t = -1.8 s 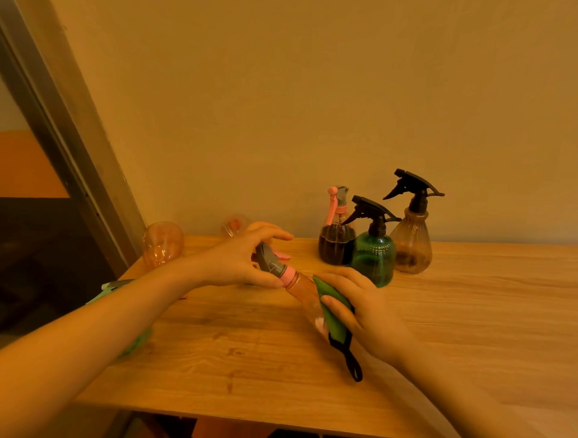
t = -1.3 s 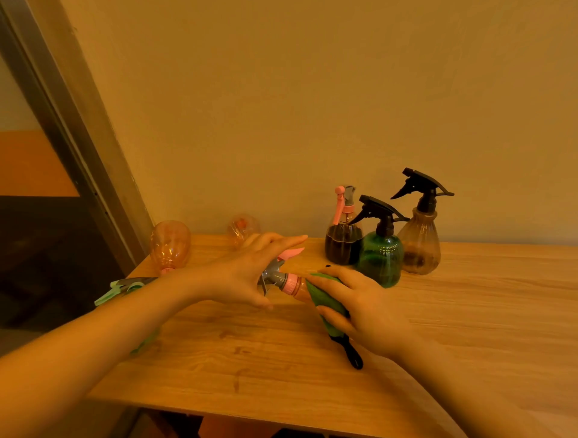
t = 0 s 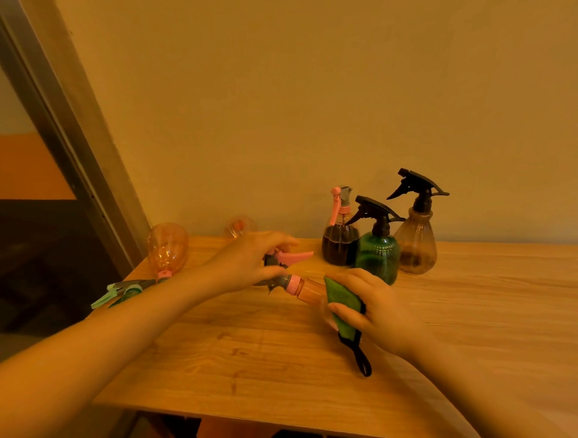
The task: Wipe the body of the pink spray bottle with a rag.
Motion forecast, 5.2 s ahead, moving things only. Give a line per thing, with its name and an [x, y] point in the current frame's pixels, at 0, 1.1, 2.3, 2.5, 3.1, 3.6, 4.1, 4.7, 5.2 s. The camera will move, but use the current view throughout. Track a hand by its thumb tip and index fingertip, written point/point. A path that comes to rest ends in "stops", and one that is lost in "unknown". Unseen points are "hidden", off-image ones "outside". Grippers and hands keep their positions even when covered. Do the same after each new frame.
clear pink spray bottle: [314, 292] [319, 290] [317, 289] [322, 292] [325, 305] [332, 303] [329, 281] [313, 251] [309, 249]
green rag with black trim: [346, 312] [356, 309] [354, 307] [373, 309] [373, 314] [371, 314] [375, 300] [345, 246] [359, 254]
left hand: [289, 270]/[300, 239] [288, 281]/[294, 276] [286, 304]/[299, 261] [285, 308]/[299, 265] [312, 319]/[326, 272] [347, 330]/[355, 267] [343, 300]/[348, 245] [333, 264]/[327, 215] [335, 271]/[327, 213]
right hand: [330, 304]/[322, 270] [339, 307]/[330, 266] [340, 298]/[336, 266] [359, 305]/[359, 268] [359, 310]/[361, 276] [357, 309]/[360, 275] [373, 282]/[371, 257] [332, 248]/[333, 208] [352, 244]/[346, 209]

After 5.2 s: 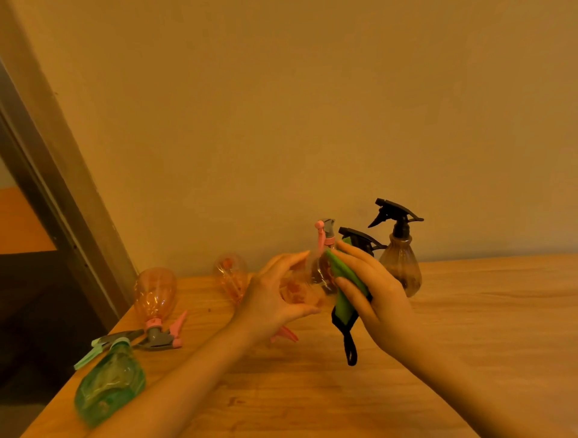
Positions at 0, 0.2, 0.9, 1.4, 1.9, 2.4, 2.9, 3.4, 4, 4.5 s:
clear pink spray bottle: [299, 287] [303, 289] [282, 292] [304, 288] [320, 293] [324, 289] [321, 282] [314, 274] [307, 265] [303, 265]
green rag with black trim: [346, 289] [335, 288] [377, 340] [385, 337] stops
left hand: [326, 307]/[312, 250] [325, 300]/[312, 252] [300, 312]/[314, 278] [317, 308]/[339, 290] [335, 310]/[348, 299] [348, 313]/[367, 298] [336, 331]/[341, 302] [325, 315]/[332, 292] [316, 305]/[323, 283] [310, 305]/[316, 285]
right hand: [339, 279]/[329, 246] [329, 282]/[320, 246] [368, 325]/[364, 303] [379, 320]/[373, 300] [379, 319]/[372, 300] [379, 321]/[374, 299] [379, 322]/[385, 308] [377, 323]/[381, 309] stops

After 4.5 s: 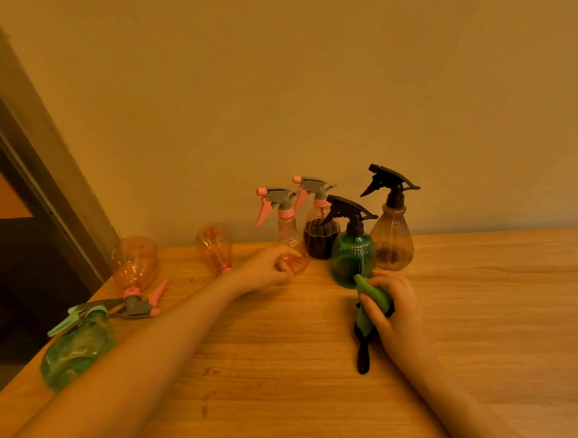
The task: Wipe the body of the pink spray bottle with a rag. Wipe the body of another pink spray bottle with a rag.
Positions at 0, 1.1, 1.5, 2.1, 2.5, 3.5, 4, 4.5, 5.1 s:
clear pink spray bottle: [218, 253] [222, 280] [243, 302] [224, 325] [218, 325] [220, 322] [219, 322] [215, 323] [212, 324]
green rag with black trim: [370, 312] [367, 313] [368, 313] [359, 321] [294, 316] [293, 335] [298, 342] [289, 359] [291, 342]
left hand: [293, 276]/[302, 257] [249, 304]/[254, 290] [239, 318]/[262, 265] [214, 330]/[232, 290] stops
right hand: [361, 298]/[365, 284] [359, 301]/[362, 284] [358, 301]/[361, 287] [348, 310]/[346, 293] [278, 305]/[275, 287] [287, 337]/[276, 317] [287, 340]/[281, 323] [278, 369]/[268, 354] [281, 343]/[276, 325]

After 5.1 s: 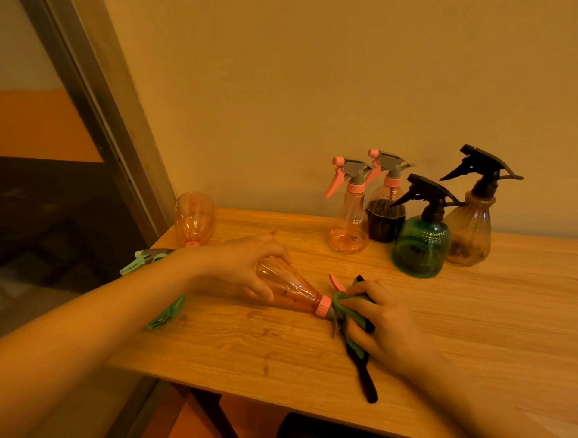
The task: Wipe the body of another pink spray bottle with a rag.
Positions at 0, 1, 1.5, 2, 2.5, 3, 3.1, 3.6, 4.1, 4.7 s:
clear pink spray bottle: [293, 290] [291, 291] [292, 283] [284, 280] [292, 274] [295, 257] [293, 256] [302, 275] stops
green rag with black trim: [353, 321] [345, 320] [387, 310] [377, 319] [392, 311] [391, 311] [391, 311] [393, 285] [358, 286] [349, 280]
left hand: [275, 298]/[294, 262] [275, 299]/[295, 264] [278, 288]/[288, 252] [255, 295]/[283, 246] [261, 289]/[275, 251] [276, 267]/[283, 235] [273, 283]/[283, 233] [271, 297]/[287, 247] [274, 294]/[292, 252] [276, 293]/[297, 252]
right hand: [345, 319]/[337, 301] [337, 314]/[323, 296] [386, 291]/[377, 273] [370, 311]/[360, 293] [383, 304]/[379, 279] [384, 304]/[379, 280] [383, 304]/[379, 281] [389, 285]/[383, 261] [354, 292]/[343, 267] [347, 295]/[334, 266]

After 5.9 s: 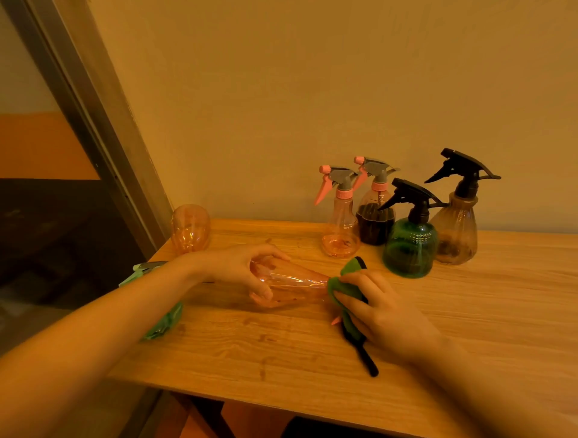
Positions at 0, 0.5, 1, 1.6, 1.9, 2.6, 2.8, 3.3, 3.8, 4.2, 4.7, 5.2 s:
clear pink spray bottle: [298, 285] [307, 283] [305, 278] [304, 277] [303, 276] [308, 279] [313, 281] [315, 281] [318, 283] [316, 280] [314, 254] [318, 252]
green rag with black trim: [350, 300] [392, 292] [348, 279] [345, 284] [345, 282] [356, 305] [382, 310] [415, 317] [410, 296] [424, 289] [426, 289] [410, 296]
left hand: [270, 294]/[290, 258] [289, 265]/[291, 247] [277, 285]/[290, 245] [276, 285]/[289, 246] [277, 285]/[290, 246] [276, 285]/[289, 245] [284, 289]/[296, 249] [286, 289]/[295, 248] [293, 286]/[303, 242] [291, 292]/[308, 239] [307, 282]/[290, 231] [320, 280]/[296, 239]
right hand: [346, 313]/[336, 290] [389, 283]/[384, 269] [342, 294]/[332, 281] [331, 294]/[333, 279] [329, 289]/[326, 276] [355, 322]/[340, 287] [375, 311]/[363, 276] [407, 317]/[395, 287] [400, 287]/[400, 268] [417, 280]/[419, 263] [418, 281]/[421, 264] [400, 292]/[399, 267]

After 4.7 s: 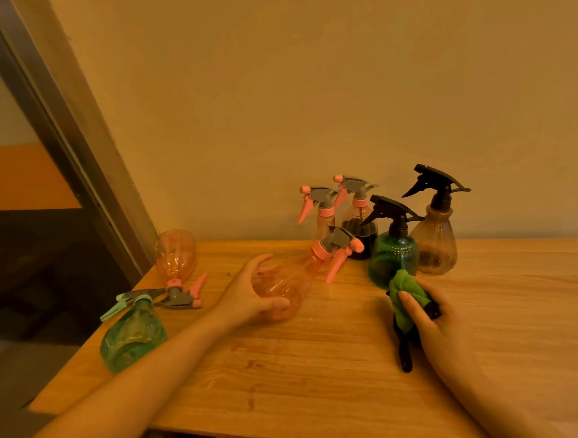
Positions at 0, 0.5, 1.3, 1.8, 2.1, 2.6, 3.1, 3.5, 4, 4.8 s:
clear pink spray bottle: [299, 274] [303, 271] [294, 275] [294, 275] [301, 277] [321, 279] [323, 280] [323, 279] [330, 279] [327, 285]
green rag with black trim: [409, 303] [393, 311] [392, 312] [391, 313] [392, 314] [391, 311] [333, 267] [348, 290] [343, 276] [345, 288]
left hand: [293, 303]/[274, 252] [306, 300]/[280, 260] [263, 239]/[257, 205] [313, 224]/[310, 210] [299, 231]/[314, 213] [274, 258]/[293, 235] [289, 257]/[309, 224] [278, 264]/[298, 221] [289, 257]/[314, 213] [283, 256]/[313, 221]
right hand: [401, 295]/[402, 278] [383, 308]/[381, 283] [385, 309]/[380, 286] [381, 307]/[378, 286] [376, 310]/[376, 288] [379, 314]/[376, 287] [322, 261]/[321, 236] [337, 290]/[334, 260] [332, 268]/[327, 245] [331, 279]/[325, 257]

